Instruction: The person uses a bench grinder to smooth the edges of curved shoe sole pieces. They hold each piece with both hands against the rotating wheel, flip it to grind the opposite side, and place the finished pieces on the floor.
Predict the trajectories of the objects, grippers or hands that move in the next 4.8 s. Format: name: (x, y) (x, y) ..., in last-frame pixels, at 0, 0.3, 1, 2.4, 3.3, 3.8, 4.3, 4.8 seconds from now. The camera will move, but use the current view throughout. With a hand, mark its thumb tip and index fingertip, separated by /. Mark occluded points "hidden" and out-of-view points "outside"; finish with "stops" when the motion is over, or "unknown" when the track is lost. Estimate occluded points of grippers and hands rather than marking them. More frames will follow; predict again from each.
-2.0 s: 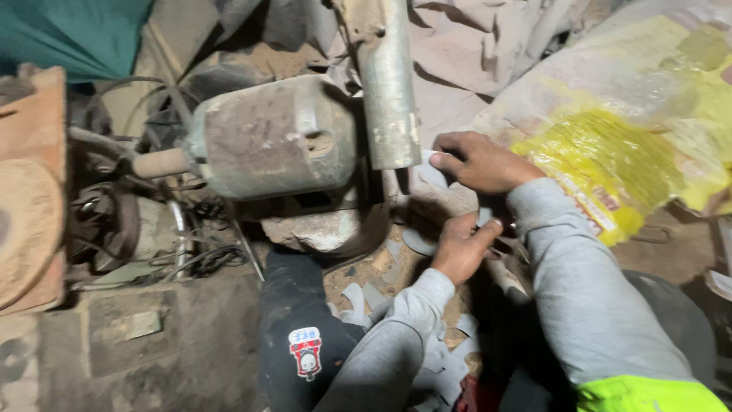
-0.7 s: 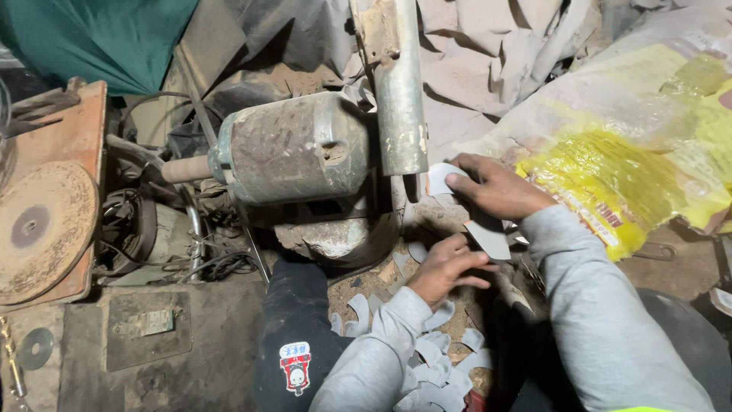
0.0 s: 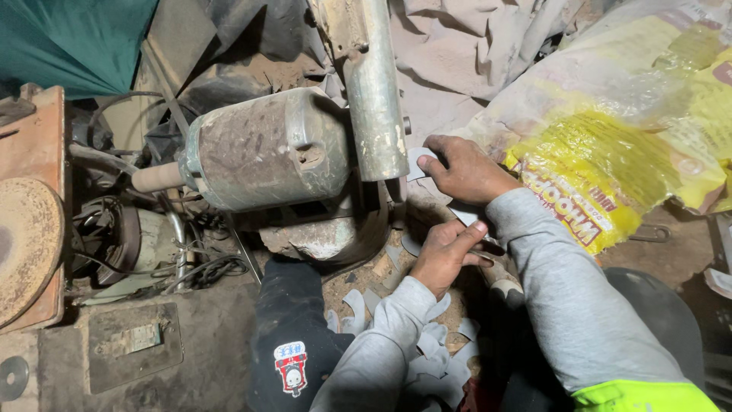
curved gray sole piece with orange-striped edge: (440, 192) (460, 224) (434, 190) (426, 165) (416, 166) (428, 184) (434, 203) (435, 199)
left hand: (480, 225)/(489, 237) (481, 250)/(485, 248) (476, 223)/(480, 234) (489, 164)/(513, 154) (441, 203)/(442, 204) (500, 216)/(498, 231) (430, 248)/(429, 239) (482, 222)/(491, 227)
right hand: (423, 160)/(427, 154) (426, 181)/(430, 162) (419, 156)/(425, 150) (428, 168)/(441, 166) (418, 151)/(427, 147) (431, 191)/(444, 186) (450, 197)/(446, 185) (421, 176)/(427, 168)

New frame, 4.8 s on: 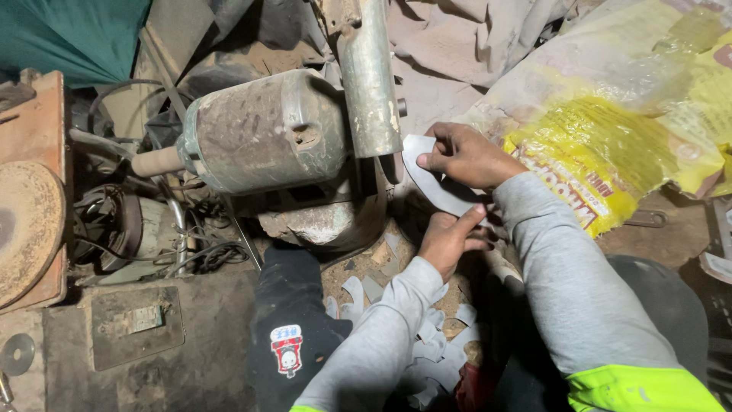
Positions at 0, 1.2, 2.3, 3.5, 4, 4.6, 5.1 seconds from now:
curved gray sole piece with orange-striped edge: (432, 185) (421, 171) (428, 193) (414, 150) (432, 200) (429, 188) (415, 161)
left hand: (479, 208)/(488, 214) (471, 201)/(470, 207) (413, 233)/(409, 215) (441, 185)/(446, 182) (460, 241)/(458, 241) (423, 235)/(407, 198) (422, 202)/(417, 195)
right hand: (419, 161)/(425, 154) (414, 141)/(422, 131) (461, 198)/(469, 183) (414, 143)/(425, 150) (437, 207)/(447, 207) (433, 165)/(424, 160) (421, 171)/(419, 137)

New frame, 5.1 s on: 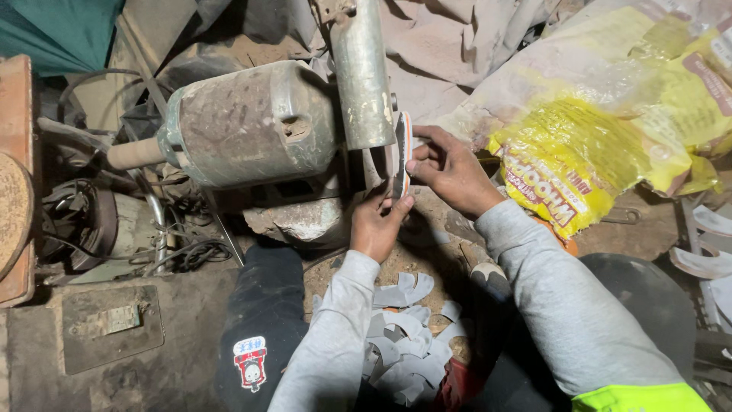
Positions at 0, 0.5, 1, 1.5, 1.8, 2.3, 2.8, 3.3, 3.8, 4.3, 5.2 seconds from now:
curved gray sole piece with orange-striped edge: (403, 158) (400, 160) (404, 159) (401, 167) (400, 167) (399, 180) (409, 181) (400, 179) (409, 190) (407, 183) (403, 179)
left hand: (409, 199)/(404, 192) (405, 188)/(405, 180) (410, 198)/(402, 189) (408, 190)/(410, 182) (407, 190)/(409, 186) (409, 222)/(408, 206) (413, 223)/(393, 192) (410, 219)/(405, 191) (411, 234)/(395, 197) (415, 229)/(398, 198) (421, 230)/(409, 196)
right hand: (410, 167)/(407, 134) (402, 159)/(401, 123) (408, 167)/(406, 135) (404, 156)/(408, 129) (402, 155)/(404, 128) (403, 189)/(405, 164) (417, 196)/(411, 176) (402, 188)/(406, 163) (418, 209)/(415, 169) (415, 203)/(413, 177) (410, 197)/(413, 176)

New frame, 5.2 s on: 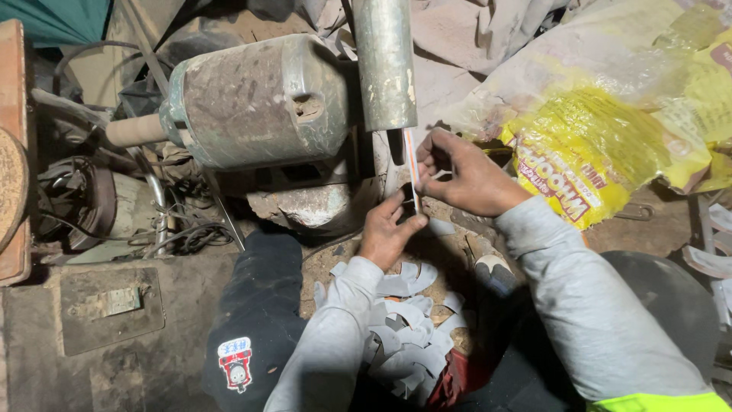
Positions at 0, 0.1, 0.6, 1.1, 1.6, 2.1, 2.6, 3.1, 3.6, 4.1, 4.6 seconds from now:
curved gray sole piece with orange-striped edge: (412, 167) (419, 183) (425, 186) (414, 166) (430, 194) (432, 193) (425, 151) (412, 161) (425, 148) (417, 161) (416, 159)
left hand: (428, 220)/(417, 186) (427, 225)/(413, 191) (421, 227)/(402, 190) (422, 204)/(417, 175) (409, 231)/(397, 196) (423, 222)/(431, 201) (429, 206)/(417, 172) (416, 193)/(420, 173) (423, 203)/(413, 170) (422, 203)/(414, 173) (420, 194)/(424, 183)
right hand: (420, 186)/(424, 164) (426, 195)/(432, 172) (436, 205)/(426, 162) (419, 170)/(422, 152) (445, 208)/(437, 172) (450, 172)/(457, 164) (438, 171)/(437, 143) (418, 153)/(421, 136) (425, 162)/(424, 142) (418, 164)/(422, 144) (419, 152)/(426, 135)

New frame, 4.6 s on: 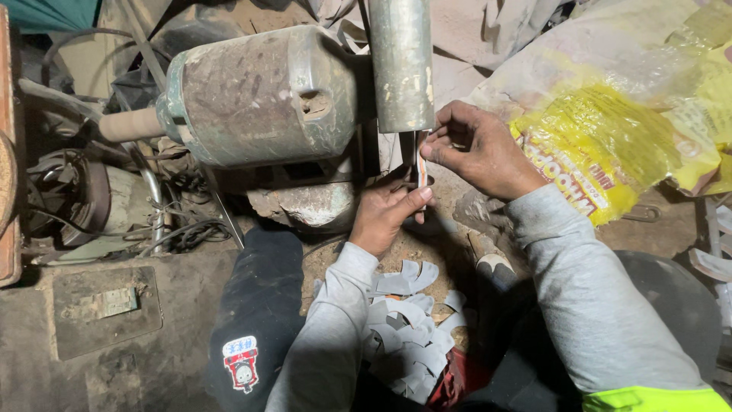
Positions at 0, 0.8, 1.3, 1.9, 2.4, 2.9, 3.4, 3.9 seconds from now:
curved gray sole piece with orange-striped edge: (422, 158) (428, 148) (428, 153) (419, 172) (427, 154) (418, 174) (425, 165) (417, 186)
left hand: (425, 194)/(430, 182) (430, 194)/(425, 199) (428, 208)/(413, 173) (419, 213)/(421, 186) (432, 208)/(417, 174) (423, 220)/(421, 193) (429, 215)/(421, 186) (422, 226)/(428, 211)
right hand: (426, 151)/(433, 133) (431, 154)/(433, 132) (431, 170)/(428, 149) (421, 175)/(425, 160) (433, 169)/(436, 150) (422, 180)/(425, 167) (428, 176)/(430, 154) (422, 187)/(427, 173)

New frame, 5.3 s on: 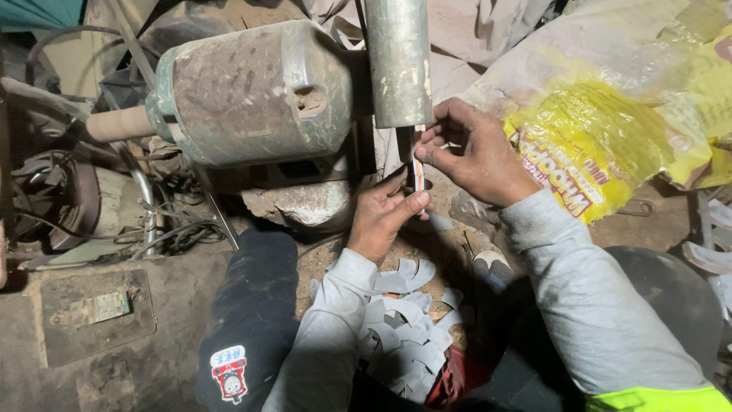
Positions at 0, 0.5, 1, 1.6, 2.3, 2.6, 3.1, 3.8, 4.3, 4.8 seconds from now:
curved gray sole piece with orange-striped edge: (419, 158) (398, 204) (390, 201) (427, 137) (415, 171) (414, 191) (402, 198) (409, 226) hidden hidden
left hand: (424, 198)/(424, 167) (401, 248)/(375, 218) (375, 239)/(354, 201) (433, 197)/(427, 162) (424, 212)/(426, 180) (420, 230)/(424, 204) (408, 237)/(383, 208) (393, 256)/(385, 216) (393, 279)/(387, 247) (420, 289)/(414, 254)
right hand: (422, 153)/(430, 128) (421, 229)/(408, 199) (429, 222)/(427, 191) (433, 159)/(433, 131) (421, 177)/(423, 159) (421, 195)/(424, 180) (417, 214)/(410, 193) (439, 225)/(441, 209) (427, 212)/(431, 198) (398, 239)/(396, 210)

